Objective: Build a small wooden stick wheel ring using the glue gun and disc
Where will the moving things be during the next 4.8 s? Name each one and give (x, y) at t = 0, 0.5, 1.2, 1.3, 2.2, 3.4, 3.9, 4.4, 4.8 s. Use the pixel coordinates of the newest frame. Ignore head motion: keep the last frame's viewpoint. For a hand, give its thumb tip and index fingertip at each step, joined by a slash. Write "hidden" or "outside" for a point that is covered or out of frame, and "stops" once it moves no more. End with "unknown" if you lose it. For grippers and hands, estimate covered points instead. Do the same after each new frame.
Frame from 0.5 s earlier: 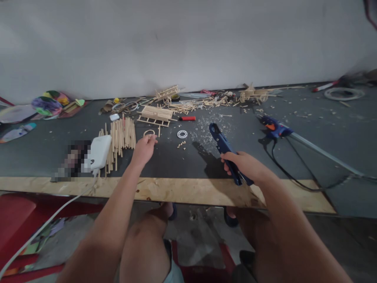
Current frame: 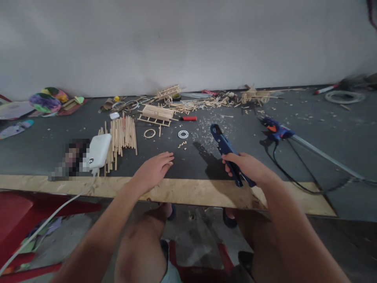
blue hand cutter: (229, 155) (230, 155) (230, 154) (231, 154) (205, 151) (196, 158) (196, 159) (198, 153) (203, 153)
left hand: (172, 163)/(176, 159) (118, 191)/(122, 195) (125, 205)/(131, 199) (116, 199)/(123, 194) (186, 154)/(192, 153) (183, 157)/(185, 162) (183, 158)/(187, 165) (184, 154)/(185, 159) (183, 153)/(186, 156)
right hand: (222, 157)/(224, 163) (222, 157)/(225, 163) (223, 156)/(225, 163) (222, 156)/(224, 163) (207, 166)/(208, 164) (201, 168)/(202, 165) (203, 170)/(206, 170) (203, 163)/(209, 171) (209, 162)/(218, 161)

